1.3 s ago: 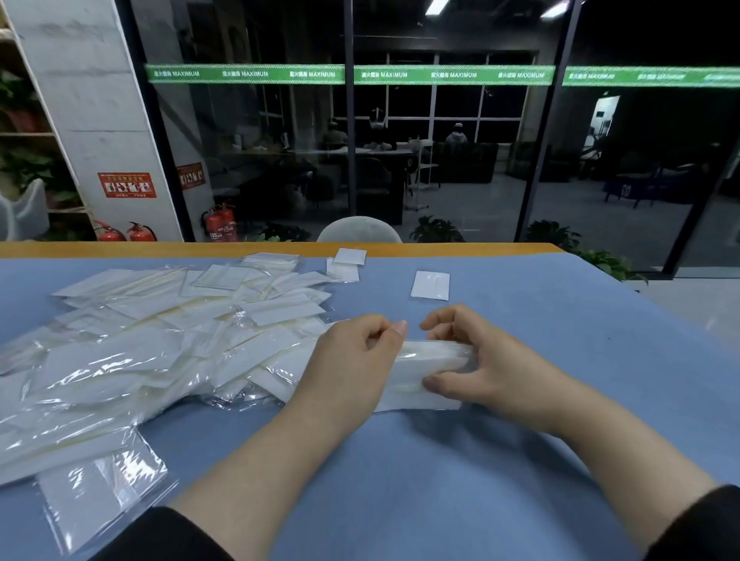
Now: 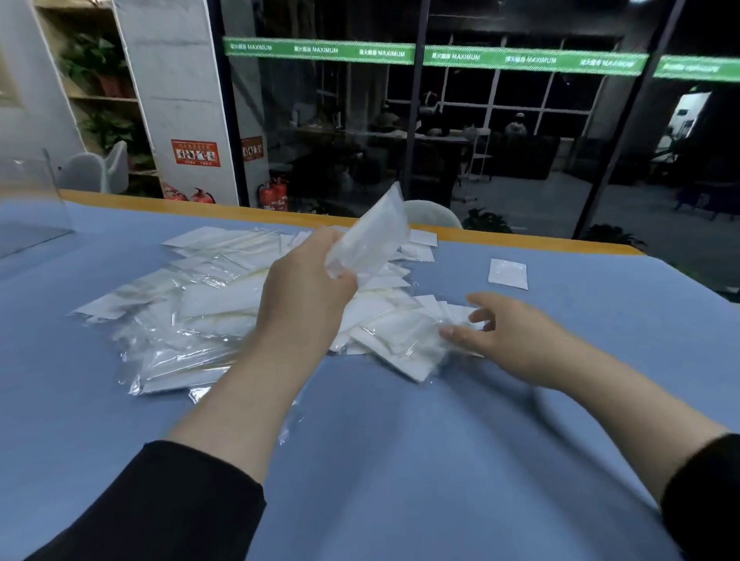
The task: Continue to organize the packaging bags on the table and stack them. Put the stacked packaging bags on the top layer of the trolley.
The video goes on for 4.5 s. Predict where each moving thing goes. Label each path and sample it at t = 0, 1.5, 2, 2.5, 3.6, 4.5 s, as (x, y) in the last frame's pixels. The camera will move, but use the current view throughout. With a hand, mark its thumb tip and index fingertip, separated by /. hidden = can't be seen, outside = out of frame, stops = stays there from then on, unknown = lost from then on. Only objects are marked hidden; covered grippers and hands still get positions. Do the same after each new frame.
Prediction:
stack of white packaging bags: (370, 237) (400, 254) (475, 353) (485, 359) (501, 372) hidden
left hand: (346, 268)/(353, 245) (384, 284)/(389, 259) (439, 349)/(475, 337) (457, 297)/(436, 342) (482, 299)/(470, 338) unknown
right hand: (436, 327)/(462, 293) (528, 358)/(523, 339) (507, 360)/(537, 284) (494, 367)/(513, 299) (516, 387)/(514, 339) unknown

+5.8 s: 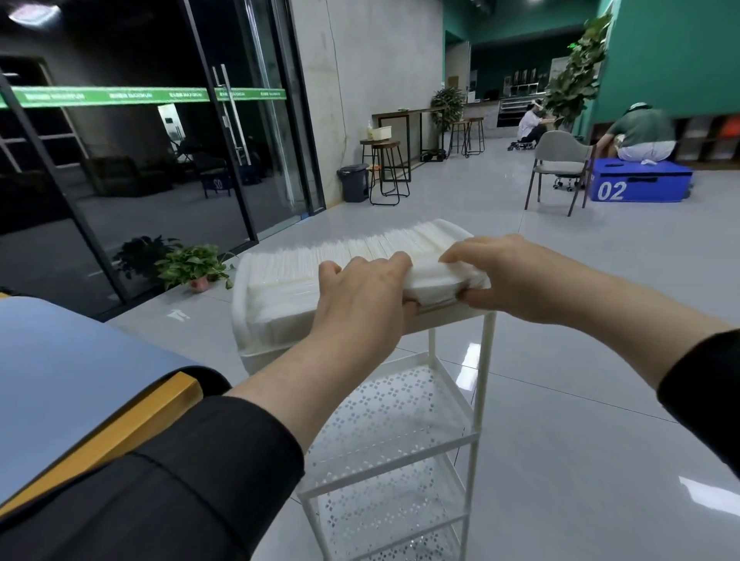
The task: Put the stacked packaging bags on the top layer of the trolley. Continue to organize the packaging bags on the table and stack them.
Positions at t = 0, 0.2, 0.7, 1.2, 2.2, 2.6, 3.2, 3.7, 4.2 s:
left hand: (410, 285)/(405, 277) (417, 287)/(407, 284) (412, 289)/(402, 241) (426, 289)/(397, 237) outside unknown
right hand: (459, 293)/(439, 264) (462, 295)/(443, 276) (455, 284)/(435, 248) (452, 293)/(440, 239) outside unknown

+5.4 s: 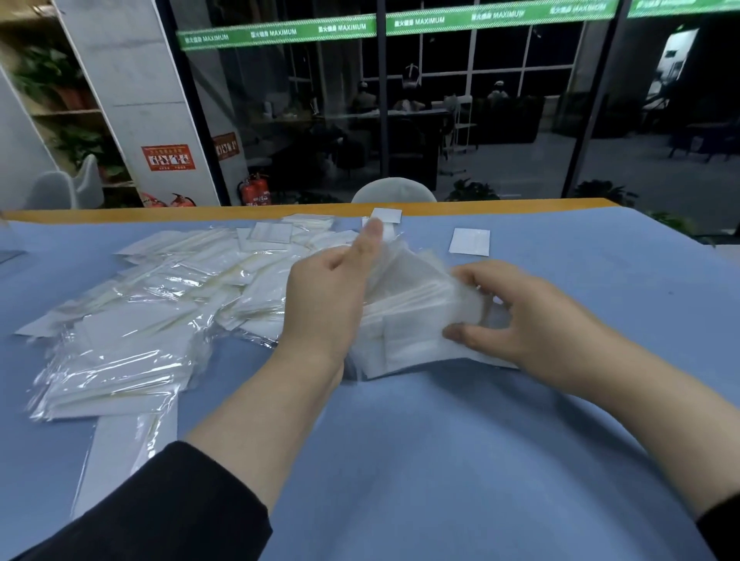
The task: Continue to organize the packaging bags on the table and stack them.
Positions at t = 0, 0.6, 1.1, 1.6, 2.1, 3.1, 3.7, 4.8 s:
stack of white packaging bags: (414, 315) (417, 323) (418, 327) (421, 325) (425, 330) (439, 309) (432, 316) (431, 298)
left hand: (375, 217)/(367, 281) (381, 235)/(387, 267) (356, 260)/(365, 278) (356, 259)/(378, 262) (402, 246)/(402, 270) (451, 253)/(433, 272) (382, 278)/(407, 271) (319, 220)/(391, 236)
right hand: (446, 330)/(441, 289) (442, 325)/(430, 281) (445, 347)/(457, 299) (454, 345)/(458, 296) (448, 349)/(453, 291) (437, 338)/(440, 264) (455, 321)/(457, 284) (458, 315)/(451, 285)

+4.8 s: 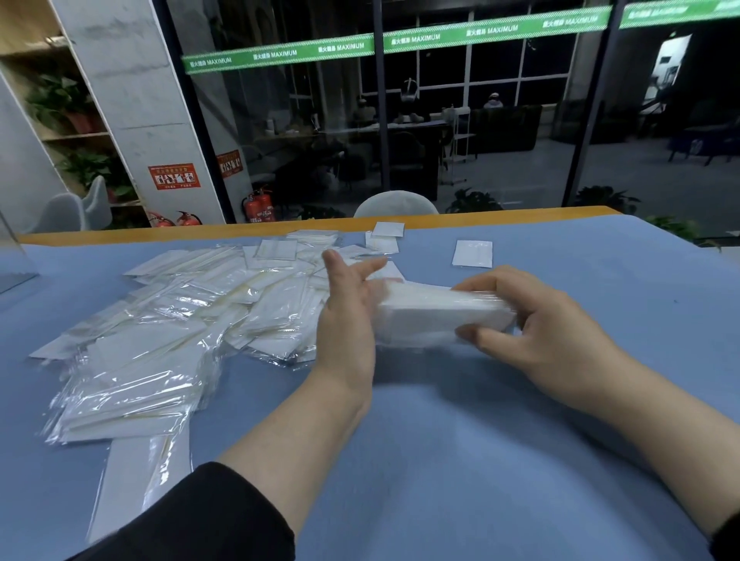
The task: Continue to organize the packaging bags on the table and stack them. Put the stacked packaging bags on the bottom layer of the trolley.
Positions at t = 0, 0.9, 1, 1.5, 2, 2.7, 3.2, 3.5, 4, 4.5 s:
stack of white packaging bags: (437, 313) (456, 264) (428, 286) (425, 288) (464, 373) (618, 369) hidden hidden hidden outside
left hand: (326, 241)/(395, 253) (365, 241)/(403, 285) (396, 249)/(439, 285) (436, 281)/(441, 263) (434, 272)/(456, 307) (581, 402)/(576, 327) unknown
right hand: (464, 329)/(456, 300) (490, 292)/(481, 248) (475, 308)/(457, 268) (461, 304)/(449, 288) (492, 387)/(470, 357) (667, 408)/(684, 377) unknown

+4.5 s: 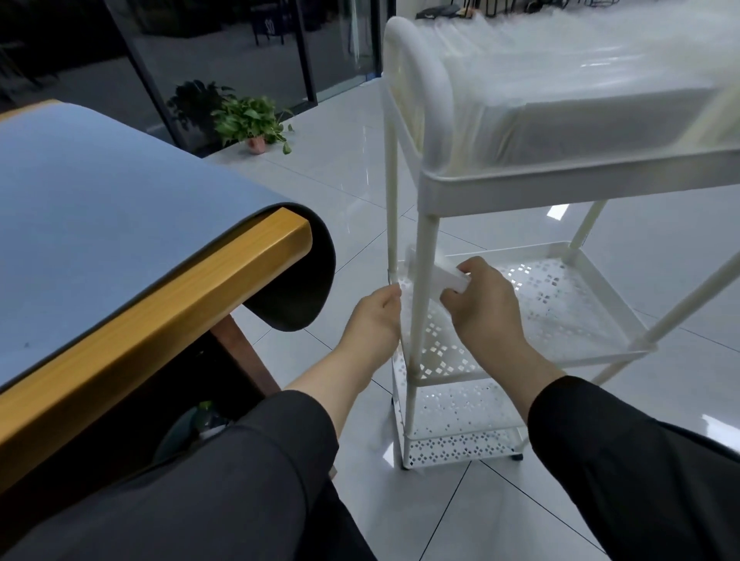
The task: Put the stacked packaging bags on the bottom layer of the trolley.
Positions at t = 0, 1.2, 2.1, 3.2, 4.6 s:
stack of white packaging bags: (439, 281) (416, 287) (419, 298) (424, 294) (421, 304)
left hand: (399, 296)/(408, 292) (413, 271)/(403, 262) (438, 312)/(418, 258) (431, 307)/(412, 263) (438, 314)/(437, 272)
right hand: (454, 291)/(458, 279) (435, 269)/(421, 293) (440, 282)/(422, 286) (452, 265)/(418, 280) (448, 268)/(418, 279)

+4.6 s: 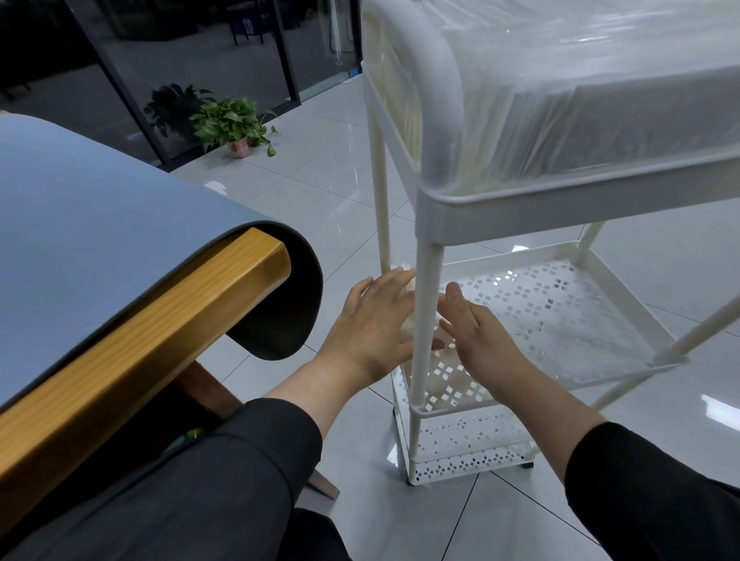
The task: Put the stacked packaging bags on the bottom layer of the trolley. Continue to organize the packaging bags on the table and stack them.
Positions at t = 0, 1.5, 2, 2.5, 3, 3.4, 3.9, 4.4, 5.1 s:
stack of white packaging bags: (421, 322) (422, 318) (420, 318) (405, 317) (405, 317) hidden hidden hidden hidden
left hand: (441, 334)/(437, 286) (417, 295)/(429, 288) (410, 287)/(424, 278) (392, 303)/(399, 285) (263, 449)/(282, 384) unknown
right hand: (450, 282)/(416, 293) (449, 281)/(420, 285) (453, 283)/(428, 278) (481, 286)/(459, 264) (422, 494)/(366, 472) unknown

